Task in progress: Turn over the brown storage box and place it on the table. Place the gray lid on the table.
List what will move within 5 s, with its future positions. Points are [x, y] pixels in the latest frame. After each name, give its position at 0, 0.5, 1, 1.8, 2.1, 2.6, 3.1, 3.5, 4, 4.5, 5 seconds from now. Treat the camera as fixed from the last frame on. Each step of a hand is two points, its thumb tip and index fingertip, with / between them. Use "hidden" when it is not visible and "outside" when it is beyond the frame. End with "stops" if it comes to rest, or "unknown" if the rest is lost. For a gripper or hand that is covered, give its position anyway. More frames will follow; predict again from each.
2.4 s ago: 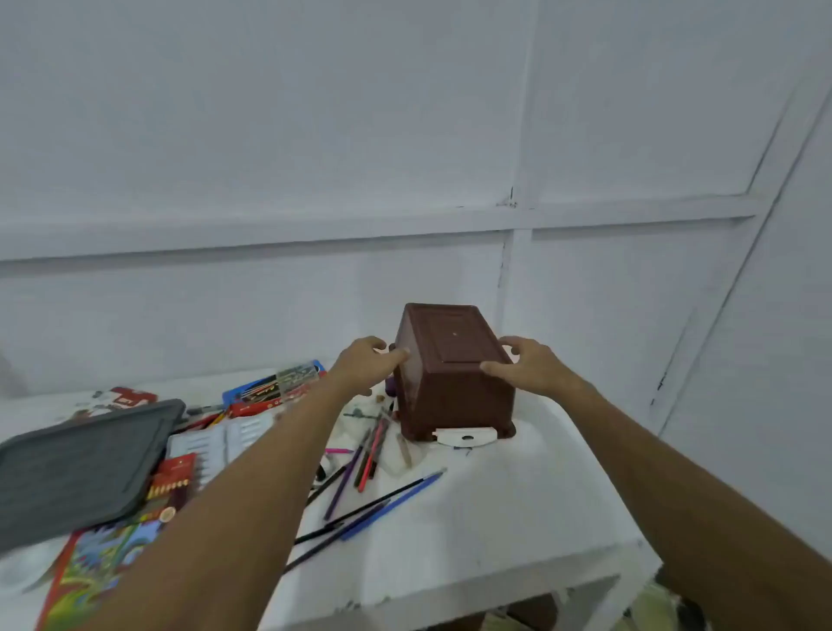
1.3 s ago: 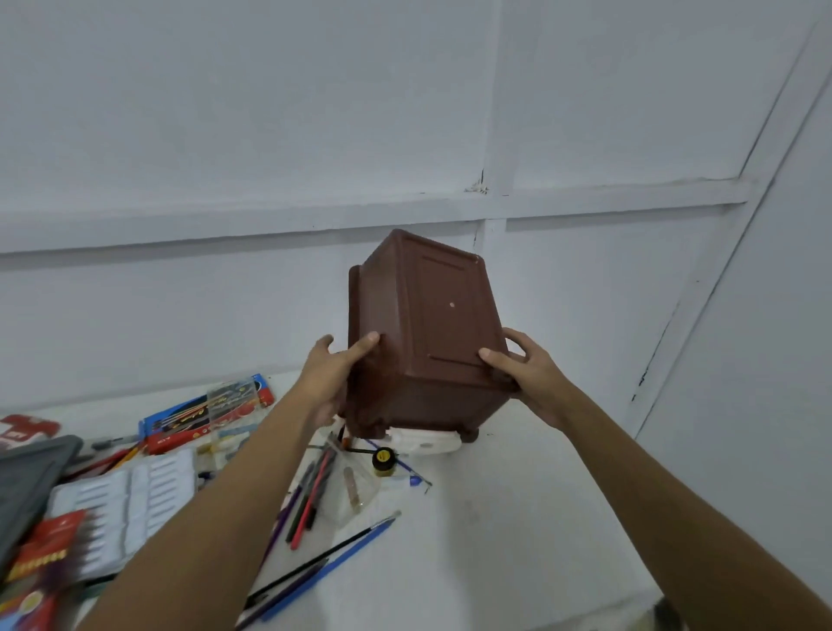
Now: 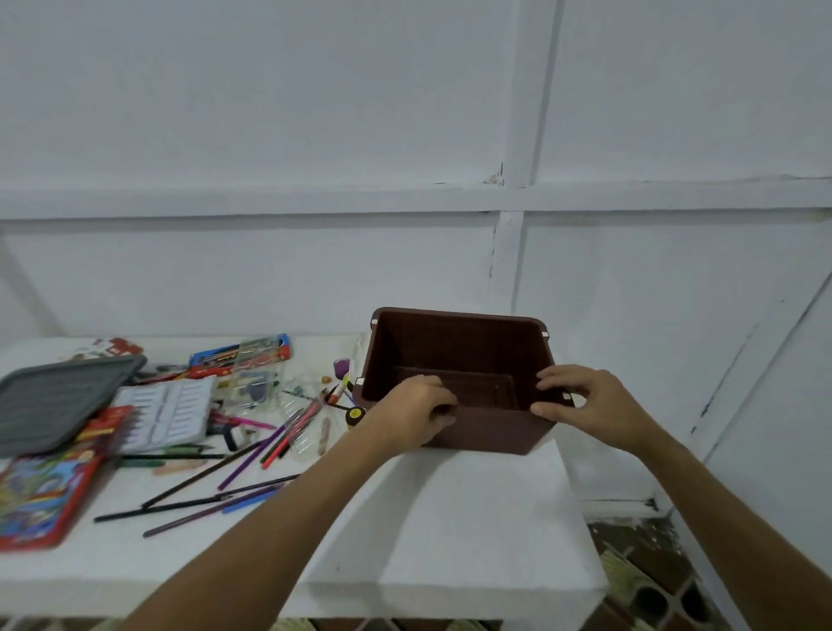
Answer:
brown storage box: [455, 377] [463, 378] [472, 406] [443, 382] [430, 380] stops
gray plastic lid: [58, 403] [58, 403] [58, 403] [58, 403] [58, 403] [58, 403] [41, 409] [29, 379] [273, 355] [429, 530] [452, 529]
left hand: [453, 418]/[456, 399] [392, 367]/[373, 341] [391, 407]/[365, 371] [368, 361]/[346, 346] [282, 374]/[274, 364] outside outside outside [164, 342]/[171, 319] [325, 511]/[313, 478] [373, 527]/[353, 477]
right hand: [536, 411]/[534, 391] [547, 393]/[559, 355] [569, 412]/[557, 376] [504, 369]/[516, 331] [344, 364]/[347, 345] [54, 405]/[76, 391] [77, 406]/[107, 382] [101, 376]/[116, 351] [341, 368]/[358, 330] [513, 558]/[537, 503] [507, 535]/[536, 505]

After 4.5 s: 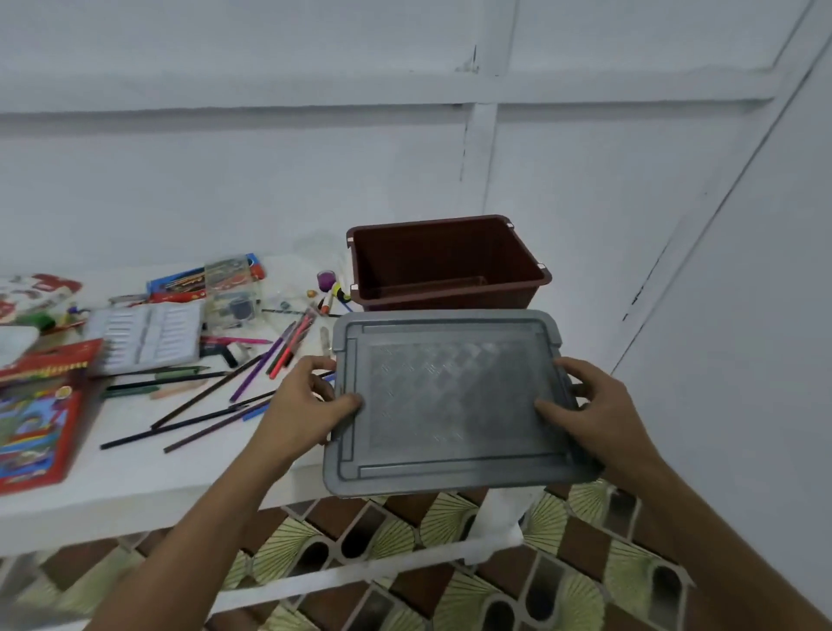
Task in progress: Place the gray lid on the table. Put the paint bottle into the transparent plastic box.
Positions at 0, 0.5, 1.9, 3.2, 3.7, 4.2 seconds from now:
gray plastic lid: [452, 399] [461, 403] [484, 381] stops
clear plastic lid: [231, 291] [231, 291] [231, 291] [224, 292] [194, 275] [144, 333]
left hand: [361, 394]/[340, 369] [400, 406]/[368, 372] [120, 387]/[98, 372] [180, 300]/[182, 289] [143, 268]/[126, 240] [44, 335]/[50, 312]
right hand: [534, 403]/[548, 359] [516, 396]/[534, 371] [214, 344]/[227, 322] [195, 326]/[238, 305] [216, 262]/[210, 282] [200, 297]/[167, 324]

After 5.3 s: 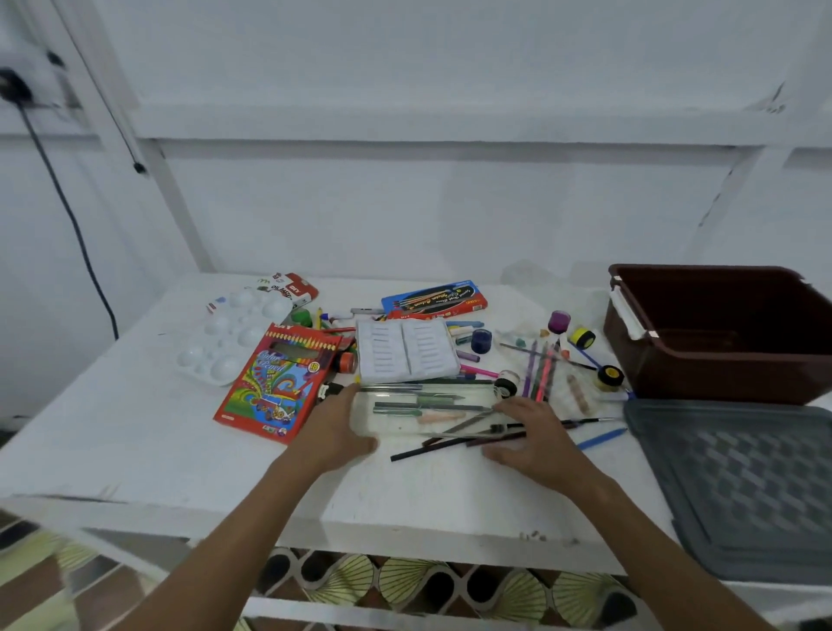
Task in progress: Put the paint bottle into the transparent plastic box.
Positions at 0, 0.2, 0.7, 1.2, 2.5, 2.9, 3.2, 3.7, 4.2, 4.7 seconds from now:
transparent plastic box: hidden hidden [516, 299] [520, 297] [408, 418] [419, 484] [417, 493] [421, 485] [415, 473] [415, 473]
left hand: [381, 439]/[361, 379] [384, 409]/[375, 359] [495, 287]/[483, 264] [491, 293]/[479, 277] [340, 432]/[332, 397] [350, 511]/[349, 466] [358, 511]/[341, 448] [365, 504]/[337, 431] [357, 461]/[332, 407] [327, 406]/[347, 373]
right hand: [483, 450]/[491, 403] [496, 407]/[507, 377] [541, 294]/[555, 273] [551, 307]/[566, 279] [493, 414]/[492, 393] [487, 523]/[487, 440] [488, 527]/[485, 445] [488, 517]/[488, 437] [479, 474]/[491, 418] [500, 378]/[496, 356]

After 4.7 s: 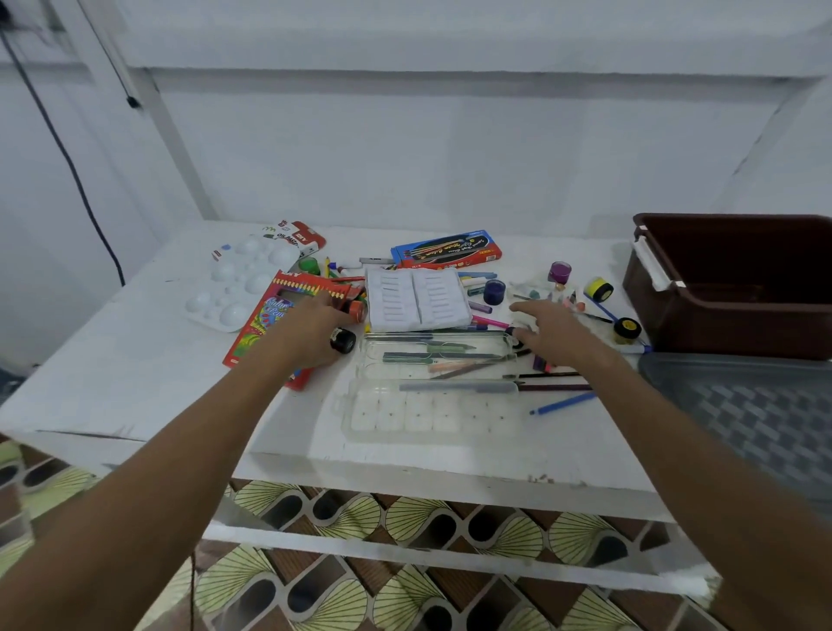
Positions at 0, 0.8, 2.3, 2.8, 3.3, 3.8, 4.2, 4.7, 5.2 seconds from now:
black paint bottle: [342, 340] [361, 336] [361, 391] stops
white paint bottle: [516, 337] [519, 334] [387, 391] stops
red colored pencil box: [276, 319] [276, 319] [276, 319] [276, 319] [276, 319] [294, 330] [288, 312] [178, 328] [198, 366]
white ridged plastic tray: [417, 298] [417, 298] [417, 298] [417, 298] [417, 298] [416, 299] [406, 288] [284, 343] [266, 354]
left hand: [338, 353]/[357, 321] [372, 346]/[363, 313] [366, 402]/[364, 384] [367, 398]/[364, 382] [335, 348]/[326, 331] [304, 339]/[254, 322] [267, 303]/[248, 302] [147, 336]/[140, 340] [191, 379]/[155, 364]
right hand: [514, 329]/[510, 306] [526, 332]/[515, 316] [384, 408]/[385, 388] [384, 401]/[384, 383] [384, 358]/[393, 335] [450, 308]/[462, 295] [452, 298]/[453, 294] [335, 327]/[333, 312] [283, 364]/[297, 352]

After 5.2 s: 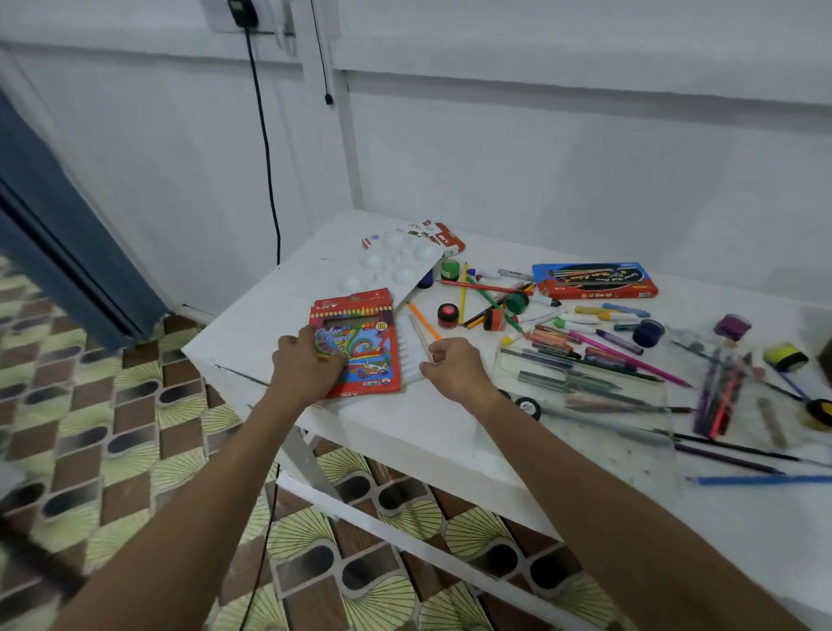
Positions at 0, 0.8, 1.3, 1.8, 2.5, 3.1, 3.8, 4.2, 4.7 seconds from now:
red paint bottle: [447, 315] [451, 311] [515, 334] [562, 404] [557, 415] stops
orange paint bottle: [494, 319] [492, 318] [547, 329] [590, 414] [585, 424] stops
blue paint bottle: [424, 278] [424, 278] [424, 278] [424, 278] [424, 278] [424, 278] [430, 279] [433, 279] [426, 257]
left hand: [344, 353]/[316, 332] [455, 322]/[446, 318] [524, 349]/[526, 330] [570, 417]/[567, 397] [568, 429]/[558, 408] [527, 356]/[524, 340] [425, 266]/[431, 254] [436, 292]/[424, 279] [427, 270]/[427, 252]
right hand: [425, 360]/[435, 350] [491, 324]/[494, 321] [543, 341]/[544, 325] [585, 426]/[591, 399] [581, 434]/[583, 403] [562, 386]/[571, 361] [444, 274]/[457, 250] [438, 277]/[437, 261] [440, 276]/[438, 260]

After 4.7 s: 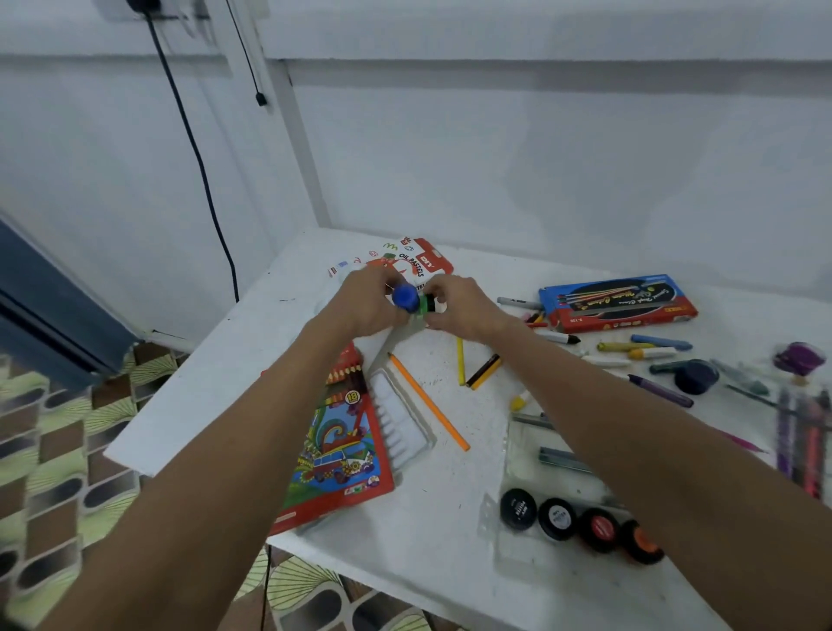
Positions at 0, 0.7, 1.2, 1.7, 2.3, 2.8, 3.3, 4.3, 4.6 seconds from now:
blue paint bottle: [406, 298] [507, 484] [515, 537] [515, 547] [514, 552] [514, 552] [514, 552] hidden hidden
light green paint bottle: [425, 303] [592, 506] [556, 546] [553, 558] [556, 562] [556, 562] [556, 562] hidden hidden
brown paint bottle: hidden hidden hidden hidden hidden hidden [456, 333] [613, 564] [611, 574]
dark green paint bottle: [527, 347] [527, 347] [527, 347] [527, 347] [527, 347] [531, 348] [533, 363] [660, 574] [649, 585]
left hand: [408, 317]/[407, 291] [540, 527]/[533, 479] [541, 586]/[523, 557] [533, 552]/[518, 534] [385, 335]/[401, 301] [389, 308]/[396, 303] [457, 345]/[445, 341] [629, 601]/[612, 555] [634, 608]/[608, 567]
right hand: [426, 318]/[422, 297] [594, 552]/[580, 495] [559, 589]/[551, 538] [554, 563]/[554, 522] [525, 353]/[531, 322] [522, 359]/[524, 347] [517, 383]/[532, 354] [632, 624]/[624, 535] [632, 618]/[628, 544]

